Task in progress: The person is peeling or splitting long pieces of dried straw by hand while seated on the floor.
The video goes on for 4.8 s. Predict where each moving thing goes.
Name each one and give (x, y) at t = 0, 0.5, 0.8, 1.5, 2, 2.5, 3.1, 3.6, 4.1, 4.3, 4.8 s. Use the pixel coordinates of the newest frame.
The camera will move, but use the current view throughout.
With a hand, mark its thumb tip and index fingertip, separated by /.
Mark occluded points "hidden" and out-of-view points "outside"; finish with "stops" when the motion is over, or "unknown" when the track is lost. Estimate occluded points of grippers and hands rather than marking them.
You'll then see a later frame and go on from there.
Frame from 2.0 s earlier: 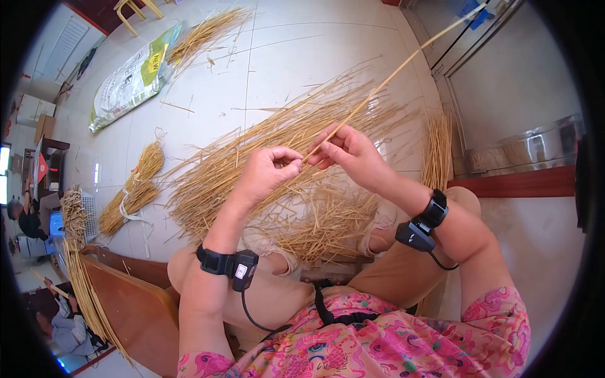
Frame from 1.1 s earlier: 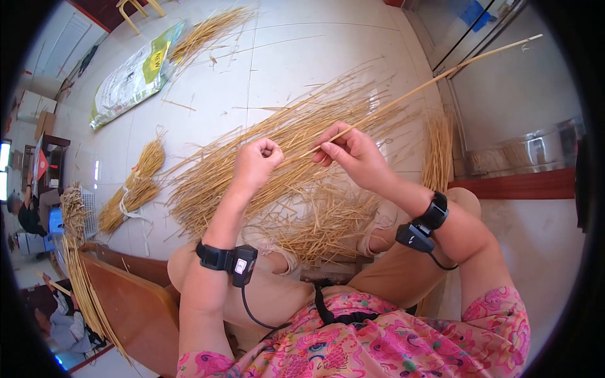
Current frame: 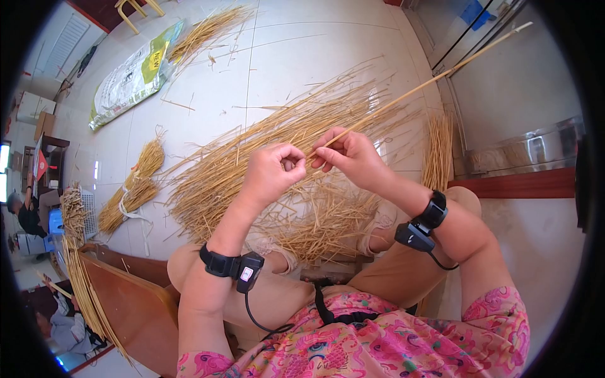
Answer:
long dried straw stalk: (409, 93) (412, 95) (424, 107) (419, 85) (398, 80) (412, 86) (416, 85) (400, 88) (422, 98) (415, 89) (397, 83)
left hand: (303, 164)/(302, 161) (301, 165)/(298, 166) (288, 151)/(288, 151) (304, 158)/(302, 147) (300, 164)/(303, 162) (303, 165)/(300, 164) (281, 155)/(282, 155) (303, 166)/(306, 164) (281, 154)/(282, 152) (291, 154)/(290, 153) (305, 169)/(307, 169)
right hand: (319, 150)/(318, 149) (318, 152)/(316, 151) (322, 144)/(320, 144) (331, 137)/(329, 134) (324, 149)/(321, 146) (321, 151)/(321, 152) (329, 141)/(328, 140) (323, 151)/(321, 147) (323, 150)/(320, 147) (327, 146)/(325, 142) (323, 153)/(321, 149)

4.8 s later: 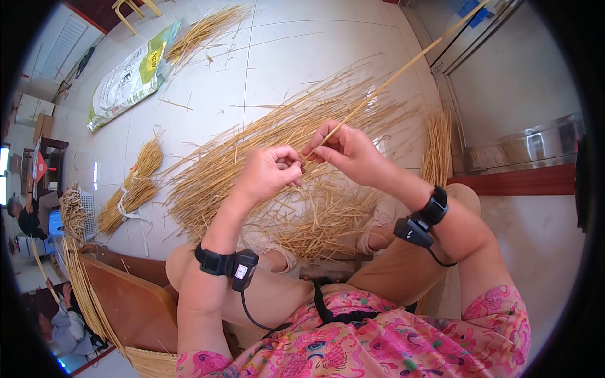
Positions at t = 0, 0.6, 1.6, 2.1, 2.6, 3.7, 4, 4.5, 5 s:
long dried straw stalk: (392, 78) (434, 114) (531, 144) hidden hidden hidden hidden hidden hidden
long dried straw stalk: hidden hidden hidden hidden hidden hidden (324, 74) (401, 56) (388, 67)
left hand: (300, 166)/(303, 165) (270, 140)/(270, 142) (282, 174)/(276, 162) (276, 188)/(272, 182) (272, 199)/(267, 194) (250, 169)/(249, 168) (237, 166)/(236, 162) (263, 133)/(267, 120) (246, 165)/(244, 162)
right hand: (318, 150)/(316, 146) (321, 137)/(318, 135) (537, 134)/(538, 127) (451, 249)/(454, 250) (403, 125)/(398, 118) (337, 177)/(340, 167) (343, 175)/(342, 164) (316, 152)/(311, 142) (370, 70)/(357, 81)

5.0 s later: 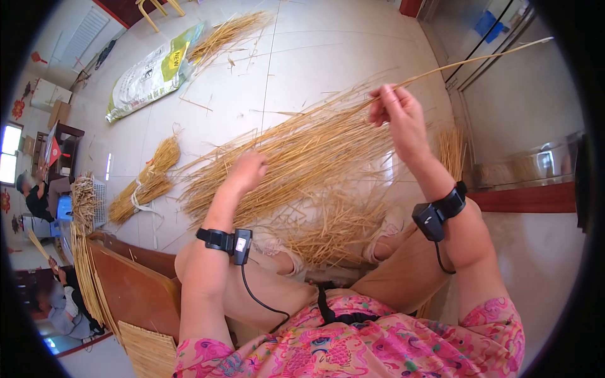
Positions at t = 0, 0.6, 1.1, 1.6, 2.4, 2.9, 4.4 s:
long dried straw stalk: (402, 84) (385, 84) (392, 91) (382, 95) (388, 92) (386, 93) (392, 95)
left hand: (263, 168)/(262, 165) (292, 167)/(300, 165) (287, 164)/(295, 174) (257, 147)/(256, 133) (290, 139)/(294, 141) (299, 165)/(299, 170) (303, 160)/(301, 158)
right hand: (384, 87)/(372, 97) (378, 91)/(368, 98) (392, 84)/(384, 96) (375, 92)/(370, 107) (354, 113)/(350, 126) (367, 110)/(366, 123) (380, 99)/(369, 108)

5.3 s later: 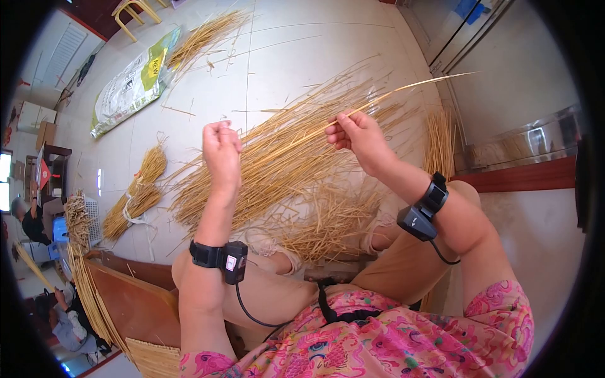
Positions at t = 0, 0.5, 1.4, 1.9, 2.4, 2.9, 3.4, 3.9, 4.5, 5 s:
long dried straw stalk: (364, 106) (376, 94) (399, 89) (376, 79) (382, 76) (391, 70) (362, 77) (359, 76) (416, 85) (385, 75)
left hand: (224, 123)/(230, 123) (303, 177)/(299, 172) (296, 158)/(298, 153) (295, 164)/(296, 162) (289, 159)/(290, 158) (282, 151)/(286, 149) (297, 165)/(297, 166) (298, 167)/(298, 167) (274, 150)/(274, 150) (297, 164)/(297, 160)
right hand: (340, 114)/(332, 122) (351, 101)/(342, 109) (320, 136)/(318, 140) (316, 142)/(313, 143) (317, 143)/(312, 143) (327, 128)/(321, 128) (318, 140)/(314, 143) (317, 144)/(312, 146) (317, 141)/(310, 142) (323, 132)/(319, 135)

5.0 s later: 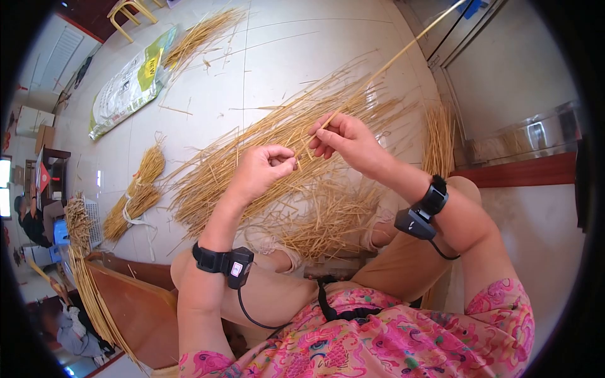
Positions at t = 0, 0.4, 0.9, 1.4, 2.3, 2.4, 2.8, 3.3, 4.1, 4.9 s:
long dried straw stalk: (381, 70) (378, 73) (421, 100) (378, 70) (389, 66) (393, 86) (367, 85) (345, 122) (348, 104) (361, 91)
left hand: (293, 163)/(294, 158) (295, 165)/(298, 164) (282, 156)/(284, 157) (275, 153)/(276, 146) (294, 151)/(293, 133) (291, 147)/(291, 139) (271, 147)/(273, 141) (294, 145)/(294, 140) (262, 145)/(264, 138) (296, 162)/(298, 160)
right hand: (319, 130)/(315, 133) (313, 135)/(313, 138) (310, 144)/(309, 145) (318, 136)/(316, 136) (319, 123)/(313, 125) (314, 129)/(309, 128) (366, 79)/(355, 87) (317, 128)/(308, 134) (347, 99)/(337, 109) (310, 141)/(311, 145)

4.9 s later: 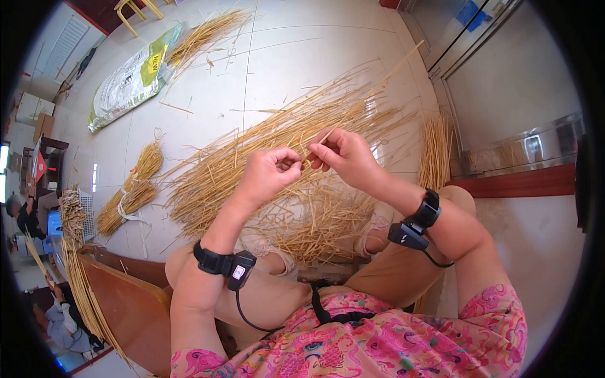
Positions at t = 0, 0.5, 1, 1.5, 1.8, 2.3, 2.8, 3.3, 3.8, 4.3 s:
long dried straw stalk: (364, 99) (363, 104) (364, 108) (365, 99) (365, 94) (365, 78) (300, 74) (296, 114) (470, 45) (473, 171)
left hand: (297, 166)/(299, 164) (294, 167)/(296, 167) (286, 161)/(290, 159) (289, 158)/(294, 156) (284, 158)/(288, 158) (288, 156)/(293, 151) (270, 135)/(278, 133) (289, 128)/(292, 118) (290, 176)/(287, 164) (290, 186)/(288, 174)
right hand: (313, 146)/(312, 150) (310, 153)/(309, 155) (316, 143)/(312, 142) (330, 121)/(324, 127) (359, 93)/(350, 102) (335, 106)/(332, 113) (318, 133)/(316, 132) (287, 154)/(286, 159) (467, 45)/(463, 44) (469, 209)/(469, 211)

